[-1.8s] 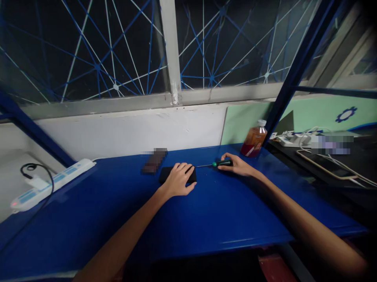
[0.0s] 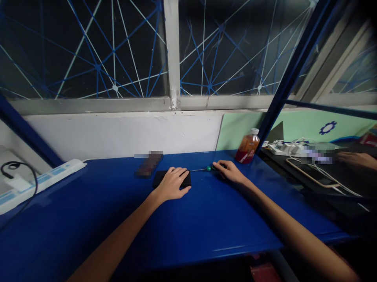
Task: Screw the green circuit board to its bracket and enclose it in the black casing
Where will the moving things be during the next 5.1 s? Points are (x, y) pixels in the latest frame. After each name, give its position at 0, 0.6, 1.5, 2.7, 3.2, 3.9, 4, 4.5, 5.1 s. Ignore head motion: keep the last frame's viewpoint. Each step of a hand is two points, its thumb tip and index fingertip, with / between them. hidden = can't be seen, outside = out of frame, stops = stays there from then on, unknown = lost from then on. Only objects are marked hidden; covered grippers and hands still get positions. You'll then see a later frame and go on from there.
right hand: (215, 163)/(219, 170) (214, 164)/(217, 170) (213, 165)/(217, 164) (214, 166)/(215, 161) (213, 163)/(214, 160) (211, 168)/(214, 158) (211, 167)/(214, 158) (212, 165)/(215, 156) (211, 165)/(215, 162)

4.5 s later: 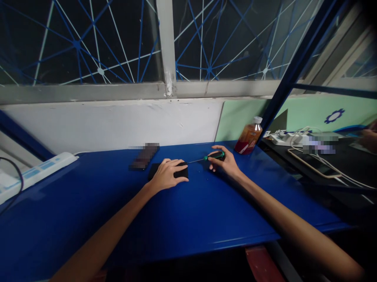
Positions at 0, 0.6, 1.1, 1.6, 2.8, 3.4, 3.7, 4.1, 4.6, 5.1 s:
green and black screwdriver: (207, 158) (208, 160) (207, 160) (208, 159) (207, 158) (207, 161) (207, 160) (208, 158) (221, 158) (221, 158)
left hand: (189, 180)/(189, 166) (189, 180)/(190, 166) (189, 180)/(190, 167) (188, 180)/(189, 167) (188, 179)/(189, 167) (188, 178)/(188, 154) (189, 179)/(187, 153) (189, 178)/(187, 155) (193, 179)/(191, 164) (196, 182)/(196, 169)
right hand: (210, 157)/(213, 147) (209, 157)/(214, 153) (209, 158)/(213, 153) (209, 157)/(214, 150) (211, 158)/(213, 150) (212, 155)/(213, 150) (212, 157)/(214, 148) (213, 154)/(217, 146) (222, 147)/(224, 144) (221, 150)/(223, 147)

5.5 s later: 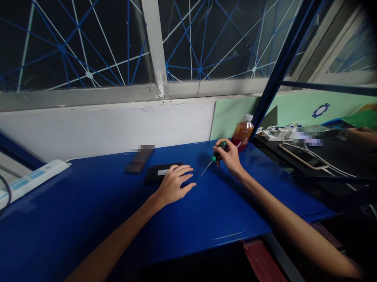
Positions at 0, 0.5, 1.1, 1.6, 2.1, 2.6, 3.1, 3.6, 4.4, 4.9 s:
green and black screwdriver: (214, 159) (210, 161) (209, 161) (210, 160) (210, 160) (209, 161) (209, 160) (207, 159) (205, 157) (206, 155)
left hand: (195, 183)/(196, 178) (195, 181)/(198, 183) (195, 181)/(197, 181) (196, 182)/(195, 179) (194, 179)/(195, 175) (192, 178)/(193, 179) (192, 178)/(193, 178) (188, 175)/(190, 176) (184, 178)/(183, 165) (183, 171)/(180, 159)
right hand: (214, 147)/(217, 146) (211, 149)/(214, 148) (211, 149)/(214, 149) (213, 148)/(215, 147) (212, 148)/(215, 147) (212, 147)/(214, 147) (213, 147)/(215, 147) (210, 151)/(214, 145) stops

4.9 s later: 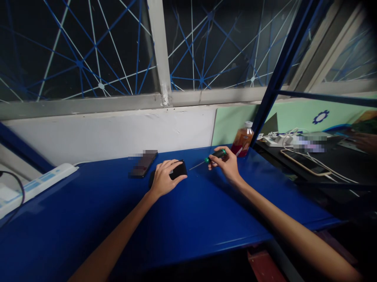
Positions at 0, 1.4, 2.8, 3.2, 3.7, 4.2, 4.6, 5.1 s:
green and black screwdriver: (208, 160) (209, 161) (204, 168) stops
right hand: (211, 155)/(216, 151) (212, 155)/(218, 150) (208, 165)/(213, 165) (211, 172)/(212, 166) (210, 170)/(211, 166) (209, 167)/(213, 171) (211, 173)/(213, 167) (210, 173)/(212, 165)

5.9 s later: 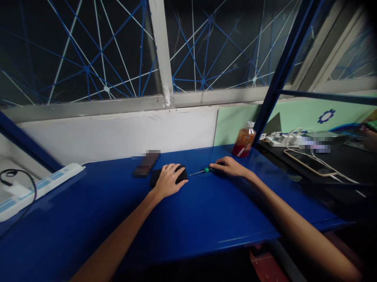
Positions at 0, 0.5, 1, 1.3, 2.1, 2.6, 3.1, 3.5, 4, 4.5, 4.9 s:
right hand: (211, 165)/(219, 172) (211, 167)/(217, 171) (212, 169)/(214, 168) (211, 171)/(213, 167) (210, 168)/(216, 173) (210, 167)/(217, 172) (210, 169)/(213, 170) (211, 170)/(212, 164) (211, 171)/(213, 165) (212, 172)/(213, 167) (210, 170)/(213, 169)

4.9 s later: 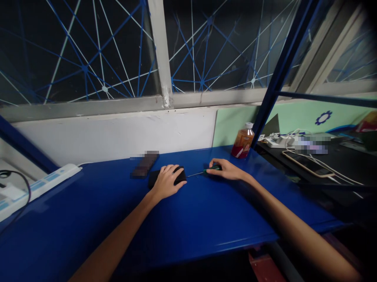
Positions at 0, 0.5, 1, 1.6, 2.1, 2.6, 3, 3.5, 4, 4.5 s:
green and black screwdriver: (206, 171) (206, 171) (206, 171) (206, 173) (210, 166) (213, 171) stops
black casing: (167, 179) (167, 179) (167, 178) (168, 178) (167, 177) (167, 177) (167, 178) (172, 183) (174, 189) (176, 187)
right hand: (209, 171)/(212, 170) (208, 174)/(210, 168) (208, 175)/(209, 170) (208, 175)/(210, 173) (211, 167)/(211, 169) (211, 170)/(224, 174) stops

